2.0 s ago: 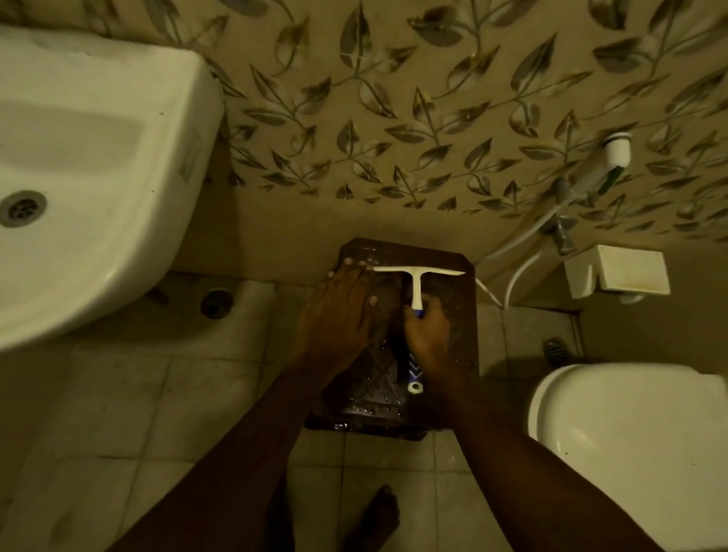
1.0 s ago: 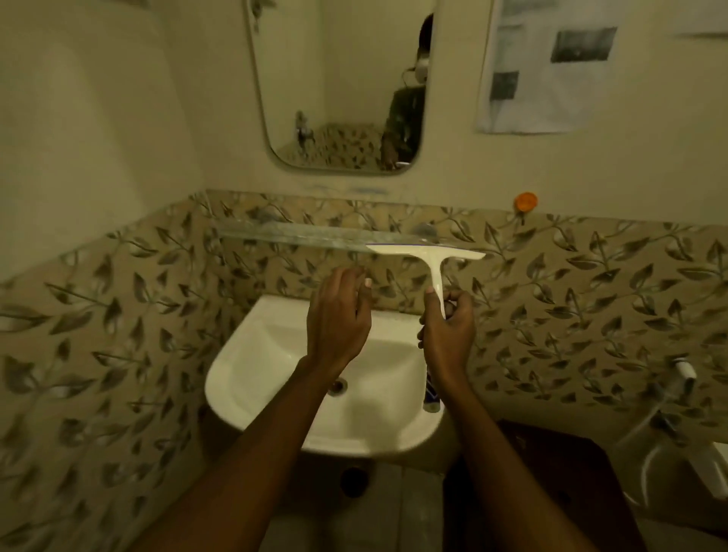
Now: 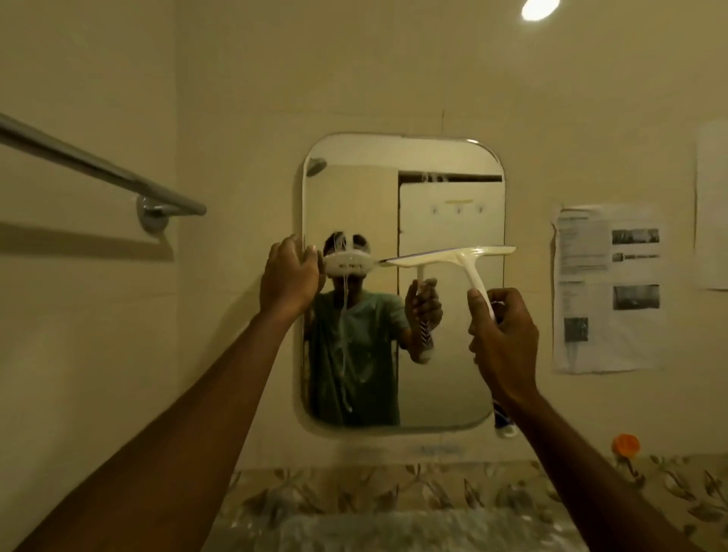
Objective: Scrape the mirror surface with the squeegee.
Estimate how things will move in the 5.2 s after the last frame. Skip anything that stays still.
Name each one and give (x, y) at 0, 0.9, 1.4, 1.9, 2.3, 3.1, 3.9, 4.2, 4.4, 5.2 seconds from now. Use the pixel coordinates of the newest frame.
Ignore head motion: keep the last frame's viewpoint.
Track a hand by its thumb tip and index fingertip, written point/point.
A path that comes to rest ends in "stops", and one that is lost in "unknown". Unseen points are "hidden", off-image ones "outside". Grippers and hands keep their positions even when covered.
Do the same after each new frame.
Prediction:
white squeegee with blue handle: (485, 305) (471, 216) (495, 189) (497, 185) (504, 258) (488, 273) (494, 296) (493, 195) (487, 208) (494, 268)
left hand: (311, 242)/(297, 233) (296, 215)/(301, 247) (297, 216)/(301, 249) (298, 216)/(301, 248) (299, 218)/(302, 248) (298, 220)/(304, 252) stops
right hand: (472, 295)/(475, 301) (459, 187)/(459, 213) (474, 151)/(472, 181) (475, 147)/(480, 178) (478, 224)/(482, 255) (481, 261)/(477, 282) (482, 297)/(485, 313) (487, 197)/(484, 205) (480, 212)/(477, 215) (482, 272)/(480, 288)

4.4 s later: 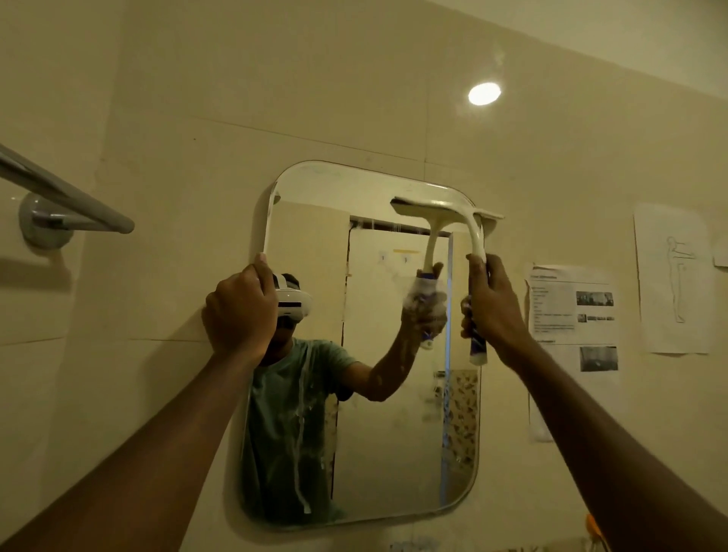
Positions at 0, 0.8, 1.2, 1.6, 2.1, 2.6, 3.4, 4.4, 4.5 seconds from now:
white squeegee with blue handle: (479, 257) (485, 323) (496, 311) (483, 350) (482, 294) (487, 396) (491, 397) outside outside
left hand: (260, 253)/(260, 293) (257, 254)/(257, 290) (258, 257)/(258, 292) (258, 261)/(257, 300) (259, 263)/(256, 297) (257, 293)/(252, 324) (255, 327)/(245, 350) (252, 349)/(244, 378) (252, 350)/(244, 379)
right hand: (471, 260)/(465, 263) (471, 327)/(467, 345) (487, 314)/(477, 337) (468, 353)/(465, 367) (471, 295)/(466, 312) (475, 399)/(469, 420) (480, 395)/(473, 416) outside outside

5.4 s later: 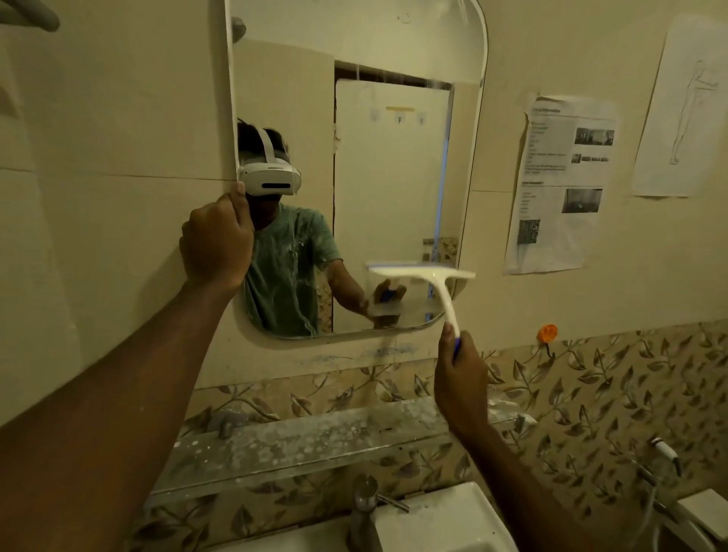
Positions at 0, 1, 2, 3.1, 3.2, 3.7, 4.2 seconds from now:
white squeegee with blue handle: (454, 330) (464, 355) (419, 215) (432, 46) (424, 123) (422, 42) (397, 241)
left hand: (238, 182)/(232, 213) (238, 173)/(232, 218) (224, 66)/(229, 82) (226, 70)/(228, 97) stops
right hand: (444, 330)/(438, 353) (456, 355)/(447, 380) (405, 214)/(399, 237) (418, 33)/(412, 77) (410, 117)/(404, 151) (414, 52)/(411, 62) (377, 255)/(378, 270)

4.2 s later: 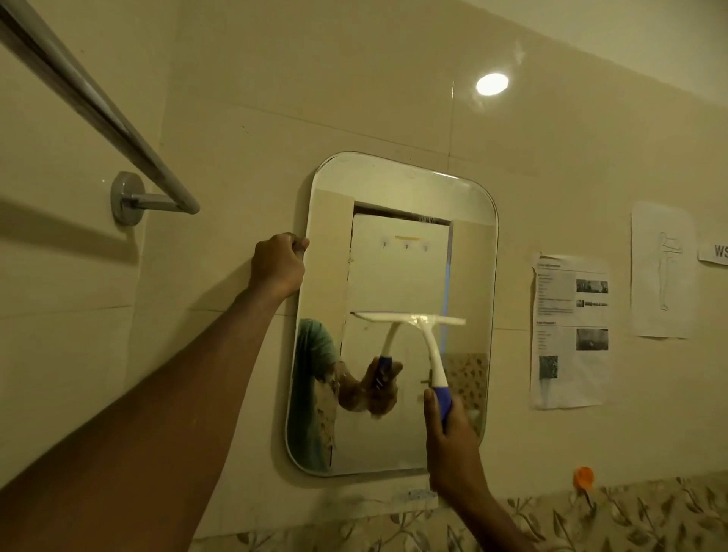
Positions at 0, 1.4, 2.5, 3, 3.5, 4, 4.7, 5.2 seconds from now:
white squeegee with blue handle: (439, 380) (439, 361) (447, 399) (439, 443) (440, 522) (483, 524) (448, 500) (440, 506)
left hand: (304, 235)/(298, 250) (301, 242)/(296, 252) (291, 329)/(288, 341) stops
right hand: (423, 394)/(420, 406) (427, 369)/(418, 393) (437, 406)/(426, 428) (430, 452)/(421, 480) (433, 535)/outside (477, 531)/outside (440, 512)/(424, 543) (431, 524)/(421, 548)

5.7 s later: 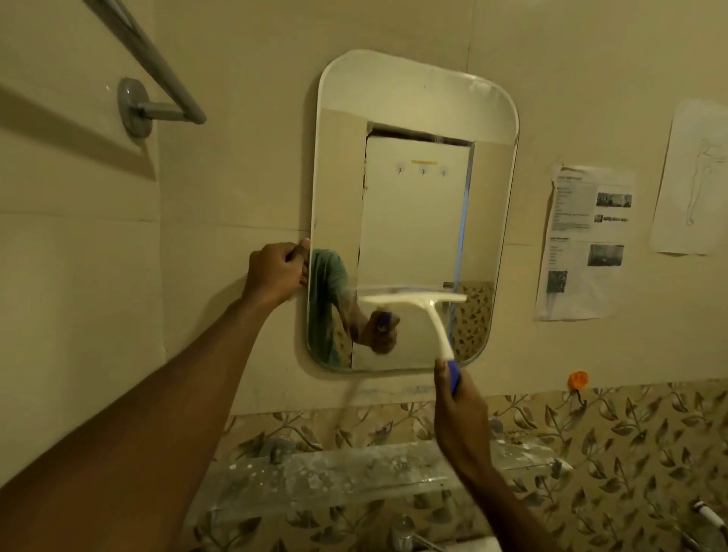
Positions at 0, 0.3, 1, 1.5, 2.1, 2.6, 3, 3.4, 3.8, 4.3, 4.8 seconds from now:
white squeegee with blue handle: (448, 355) (463, 178) (414, 249) (404, 228) (415, 141) (398, 259) (405, 173) (402, 233) (384, 328) (377, 336) (383, 307)
left hand: (308, 237)/(309, 263) (300, 179)/(310, 210) (284, 144)/(316, 193) (279, 149)/(317, 199) (286, 152)/(316, 199) (281, 150)/(315, 198) (278, 155)/(315, 199) (276, 155)/(315, 201) (283, 172)/(315, 215) (279, 198)/(310, 236) (284, 213)/(310, 250)
right hand: (438, 366)/(430, 386) (456, 181)/(445, 209) (401, 257)/(396, 280) (392, 239)/(386, 256) (404, 110)/(405, 122) (383, 231)/(378, 250) (398, 140)/(389, 168) (394, 203)/(384, 229) (371, 308)/(366, 325) (362, 323)/(357, 338) (372, 297)/(366, 313)

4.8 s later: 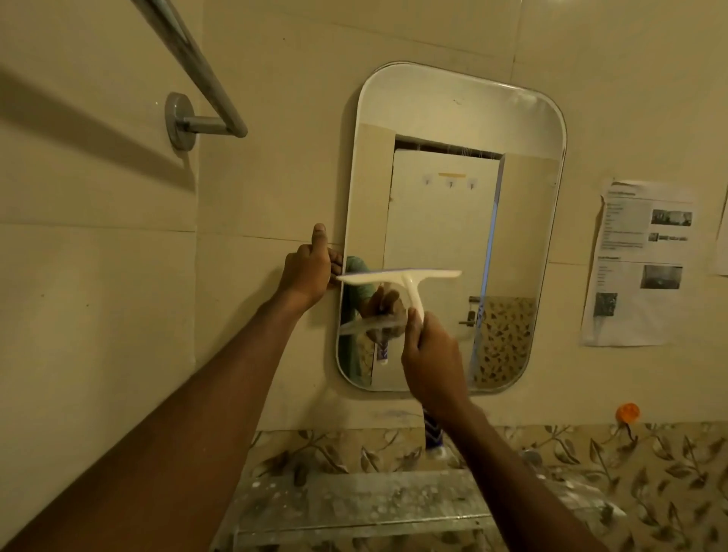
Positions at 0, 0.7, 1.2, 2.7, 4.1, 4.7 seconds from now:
white squeegee with blue handle: (420, 326) (478, 140) (487, 240) (430, 292) (424, 423) (407, 411)
left hand: (319, 224)/(344, 262) (331, 164)/(343, 213) (335, 157)/(338, 209) (331, 191)/(343, 234) (336, 221)/(341, 255) (336, 234)/(342, 270)
right hand: (409, 314)/(401, 331) (477, 90)/(458, 130) (479, 200)/(468, 238) (419, 269)/(408, 295) (413, 403)/(405, 432) (394, 398)/(389, 424)

